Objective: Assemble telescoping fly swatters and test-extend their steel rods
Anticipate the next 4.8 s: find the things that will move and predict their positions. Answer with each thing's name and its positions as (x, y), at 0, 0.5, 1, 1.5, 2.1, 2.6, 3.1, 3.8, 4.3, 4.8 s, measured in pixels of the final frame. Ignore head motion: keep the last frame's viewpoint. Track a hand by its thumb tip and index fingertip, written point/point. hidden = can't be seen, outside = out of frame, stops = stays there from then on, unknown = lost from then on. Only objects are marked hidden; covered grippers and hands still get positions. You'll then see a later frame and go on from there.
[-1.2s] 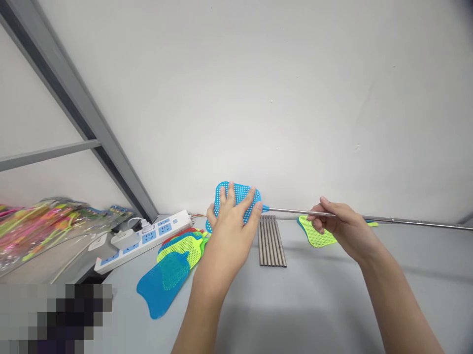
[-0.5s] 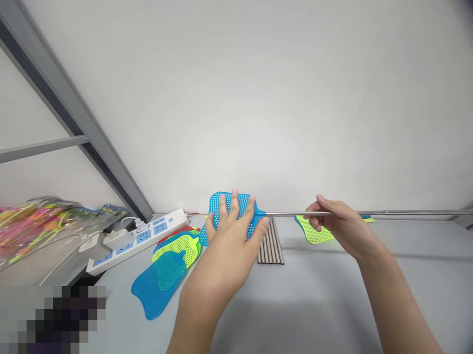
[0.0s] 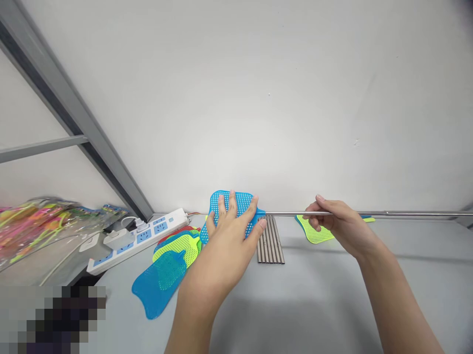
left hand: (269, 222)/(258, 200) (259, 215)/(239, 188) (253, 209)/(233, 184) unknown
right hand: (319, 199)/(309, 219) (321, 199)/(311, 221) (320, 202)/(311, 228) (320, 202)/(312, 229) (323, 202)/(316, 228) (322, 203)/(316, 229) (322, 205)/(314, 229) (320, 206)/(309, 229) (327, 205)/(318, 229) (325, 205)/(316, 228)

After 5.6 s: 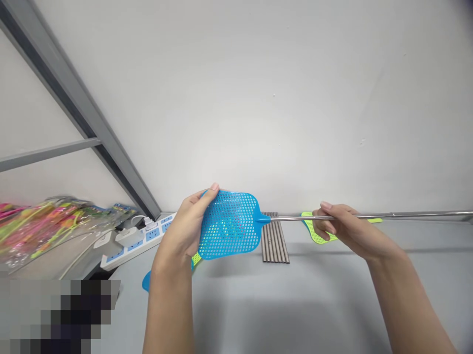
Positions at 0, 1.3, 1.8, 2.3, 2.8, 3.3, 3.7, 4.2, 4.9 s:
blue telescoping fly swatter: (299, 218) (311, 222) (317, 225) (314, 223) (309, 220) (288, 212) (287, 216) (297, 216) (298, 217)
left hand: (220, 187)/(231, 193) (233, 190)/(237, 201) (241, 191)/(242, 206) (240, 190)/(240, 201) (233, 189)/(233, 201) (204, 189)/(205, 195) (204, 190)/(202, 197) (227, 203)/(218, 204) (225, 201)/(216, 207)
right hand: (321, 204)/(338, 233) (315, 209)/(330, 250) (302, 212)/(311, 258) (301, 210)/(306, 251) (297, 207)/(318, 231) (333, 191)/(351, 218) (339, 197)/(356, 227) (351, 201)/(371, 235) (349, 199)/(371, 232)

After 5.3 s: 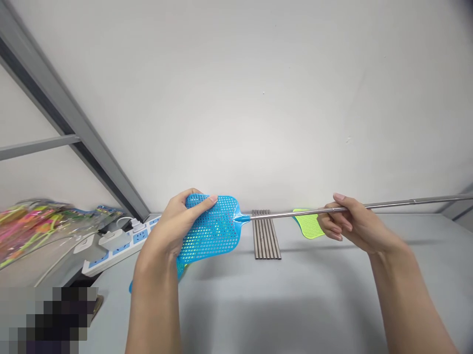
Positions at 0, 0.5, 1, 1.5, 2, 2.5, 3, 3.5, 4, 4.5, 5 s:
blue telescoping fly swatter: (287, 214) (288, 214) (290, 214) (294, 213) (295, 214) (294, 216) (294, 216) (294, 217) (296, 217) (302, 217) (299, 219)
left hand: (216, 199)/(209, 204) (217, 198)/(210, 204) (223, 197)/(214, 203) (227, 195)/(217, 203) (230, 195)/(218, 205) (231, 195)/(219, 205) (231, 195)/(220, 204) (233, 195)/(222, 203) (236, 196)/(224, 202) (242, 196)/(231, 204) (235, 196)/(224, 202)
right hand: (332, 197)/(354, 226) (323, 199)/(344, 225) (319, 198)/(338, 225) (321, 197)/(335, 226) (314, 197)/(327, 227) (300, 202)/(311, 233) (294, 204)/(304, 237) (291, 205)/(300, 237) (290, 205)/(298, 238) (289, 206)/(295, 239) (283, 209)/(295, 238)

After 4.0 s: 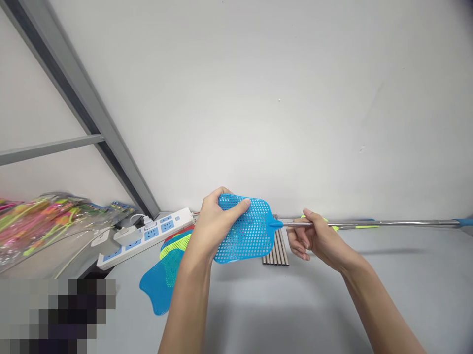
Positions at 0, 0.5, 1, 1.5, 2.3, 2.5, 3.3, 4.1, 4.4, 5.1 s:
blue telescoping fly swatter: (310, 224) (317, 224) (313, 226) (311, 222) (304, 225) (304, 226) (300, 220) (300, 217) (303, 215) (306, 214)
left hand: (250, 200)/(238, 205) (257, 201)/(244, 207) (250, 200)/(238, 205) (244, 198)/(231, 206) (238, 200)/(226, 207) (240, 202)/(229, 208) (233, 199)/(225, 205) (215, 197)/(215, 203) (214, 194)/(217, 200) (219, 193)/(217, 202)
right hand: (303, 212)/(311, 245) (301, 212)/(308, 246) (296, 215)/(308, 245) (339, 199)/(347, 235) (321, 214)/(337, 250) (317, 216)/(334, 251) (310, 204)/(330, 228) (351, 196)/(363, 221) (355, 194)/(366, 219) (358, 194)/(369, 218)

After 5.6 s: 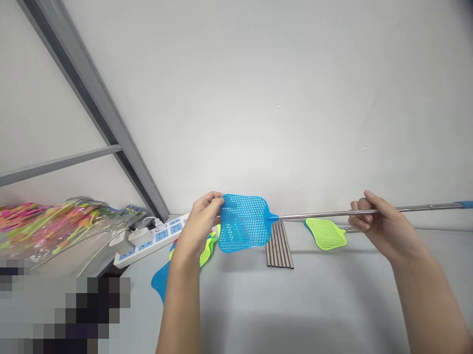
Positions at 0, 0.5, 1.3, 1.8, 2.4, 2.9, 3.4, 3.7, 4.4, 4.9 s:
blue telescoping fly swatter: (310, 215) (316, 212) (308, 221) (306, 221) (308, 224) (310, 228) (313, 227) (312, 228) (316, 233) (307, 225)
left hand: (227, 199)/(228, 202) (235, 206)/(236, 189) (291, 217)/(297, 216) (292, 225)/(291, 239) (292, 233)/(297, 240) (297, 234)/(300, 244) (299, 234)/(302, 245) (299, 234)/(303, 244) (302, 241)/(307, 242) (309, 225)/(302, 232)
right hand: (366, 194)/(375, 218) (376, 193)/(383, 218) (357, 193)/(366, 220) (342, 201)/(335, 201) (345, 211)/(338, 211) (346, 214)/(339, 214) (340, 215)/(336, 217) (333, 217)/(333, 222) (316, 221)/(317, 224) (310, 211)/(308, 211)

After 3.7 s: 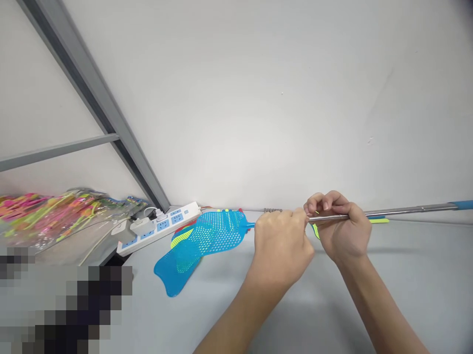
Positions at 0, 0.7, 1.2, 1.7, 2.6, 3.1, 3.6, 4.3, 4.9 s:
blue telescoping fly swatter: (312, 219) (316, 224) (307, 216) (306, 211) (315, 220) (316, 222) (314, 224) (314, 222) (325, 210)
left hand: (299, 226)/(302, 235) (301, 232)/(306, 233) (309, 216)/(301, 224) (298, 211)/(284, 215) (321, 223)/(296, 233) (318, 223)/(298, 235) (328, 228)/(298, 237) (329, 224)/(303, 225) (268, 204)/(280, 205)
right hand: (334, 209)/(334, 213) (316, 212)/(317, 216) (310, 203)/(308, 203) (357, 206)/(369, 210) (389, 209)/(398, 220) (393, 213)/(391, 230) (371, 217)/(374, 235) (364, 212)/(368, 228) (379, 211)/(386, 222)

